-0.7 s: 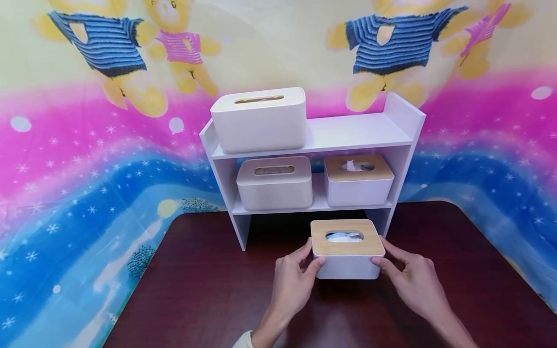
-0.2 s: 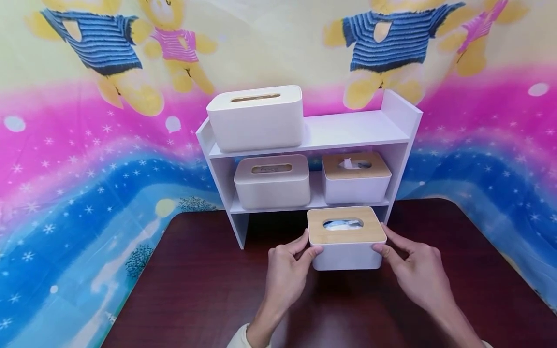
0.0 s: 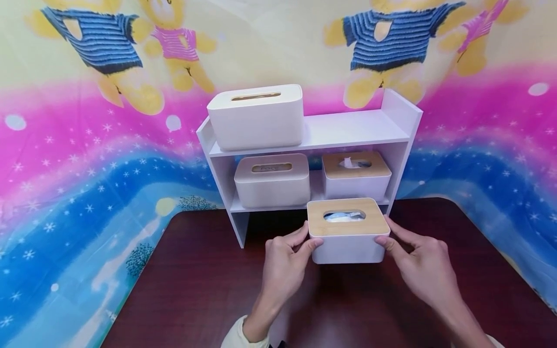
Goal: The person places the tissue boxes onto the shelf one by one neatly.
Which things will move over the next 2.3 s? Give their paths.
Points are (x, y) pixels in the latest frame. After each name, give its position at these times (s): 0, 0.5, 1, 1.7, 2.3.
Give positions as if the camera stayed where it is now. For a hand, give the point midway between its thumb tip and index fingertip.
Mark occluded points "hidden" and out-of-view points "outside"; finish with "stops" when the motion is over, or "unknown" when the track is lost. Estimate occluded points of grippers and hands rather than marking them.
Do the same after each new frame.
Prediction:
white tissue box with wooden lid: (348, 230) (355, 209) (364, 176) (371, 131) (369, 112)
left hand: (320, 228) (322, 206) (327, 171) (330, 129) (334, 107)
right hand: (384, 225) (398, 201) (411, 165) (419, 112) (415, 88)

